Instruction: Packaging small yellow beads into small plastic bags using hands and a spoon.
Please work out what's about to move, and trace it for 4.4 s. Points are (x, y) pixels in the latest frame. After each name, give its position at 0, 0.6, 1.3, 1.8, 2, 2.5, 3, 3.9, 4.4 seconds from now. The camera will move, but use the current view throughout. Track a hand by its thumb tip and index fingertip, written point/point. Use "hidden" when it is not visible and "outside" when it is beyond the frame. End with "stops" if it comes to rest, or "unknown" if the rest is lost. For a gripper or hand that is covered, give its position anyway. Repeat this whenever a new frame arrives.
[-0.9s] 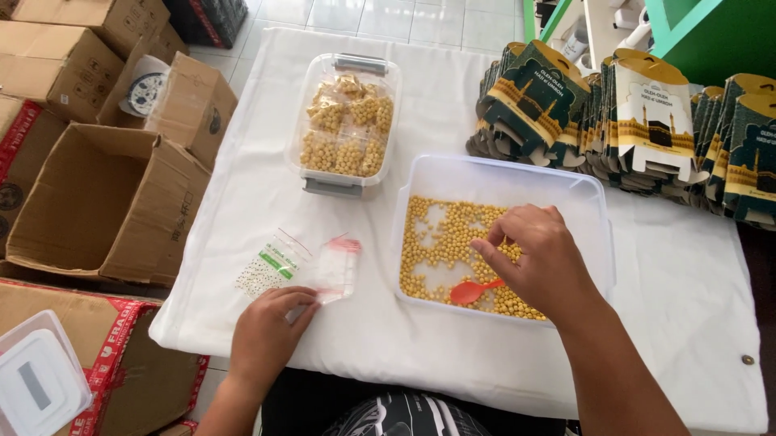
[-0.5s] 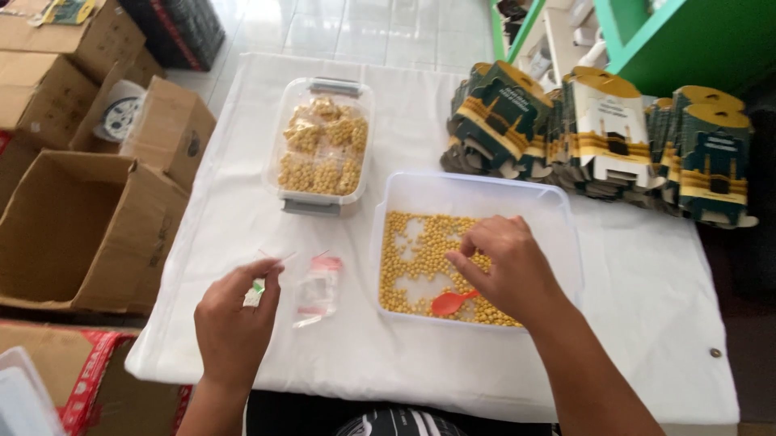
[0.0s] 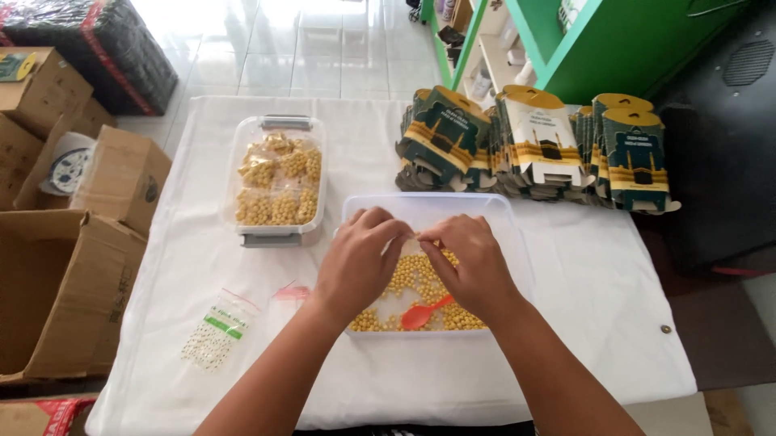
left hand: (404, 237)/(408, 236) (414, 243)/(417, 241) (426, 248)/(422, 242) (426, 247)/(422, 247) (422, 246)/(422, 245) (416, 242)/(418, 244) (424, 249)/(420, 244) (418, 247)/(410, 255) (414, 251)/(404, 263)
right hand: (418, 243)/(417, 238) (418, 248)/(430, 261) (415, 249)/(427, 252) (414, 253)/(430, 248) (415, 253)/(431, 248) (420, 241)/(424, 243) (417, 245)/(421, 245) (417, 247)/(422, 253) (418, 249)/(430, 263)

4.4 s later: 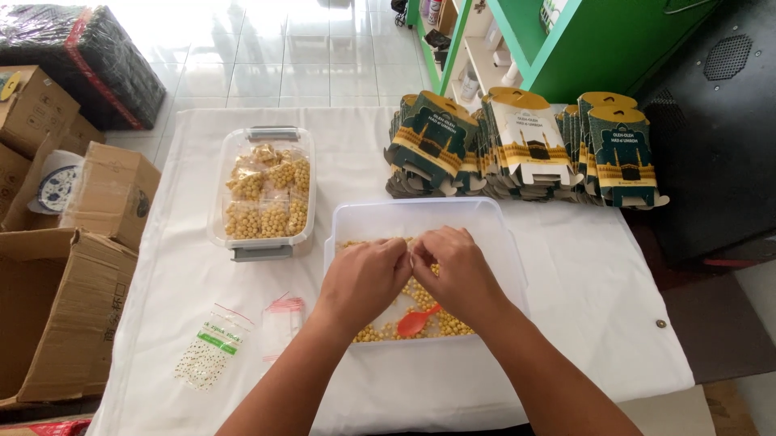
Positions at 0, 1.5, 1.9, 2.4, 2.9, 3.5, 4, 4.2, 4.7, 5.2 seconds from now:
small clear plastic zip bag: (410, 254) (407, 252) (408, 252) (388, 240) (388, 239) (386, 238) (388, 241) (388, 242) (395, 252) (392, 251)
red-orange plastic spoon: (417, 320) (417, 320) (417, 320) (417, 320) (416, 323) (405, 266) (421, 318) (432, 286) (431, 236) (425, 250)
left hand: (405, 257)/(396, 269) (409, 261)/(396, 273) (420, 267)/(417, 236) (404, 244)/(398, 222) (405, 236)/(396, 220) (403, 237)/(393, 217) (406, 244)/(396, 220) (408, 245)/(395, 221) (414, 261)/(405, 228) (409, 255)/(399, 230)
right hand: (409, 255)/(421, 268) (416, 250)/(409, 251) (413, 250)/(404, 250) (438, 266)/(432, 262) (435, 309)/(429, 304) (428, 272)/(428, 267) (443, 310)/(439, 310) (454, 284)/(448, 281) (450, 231)/(455, 237) (451, 246)/(448, 247)

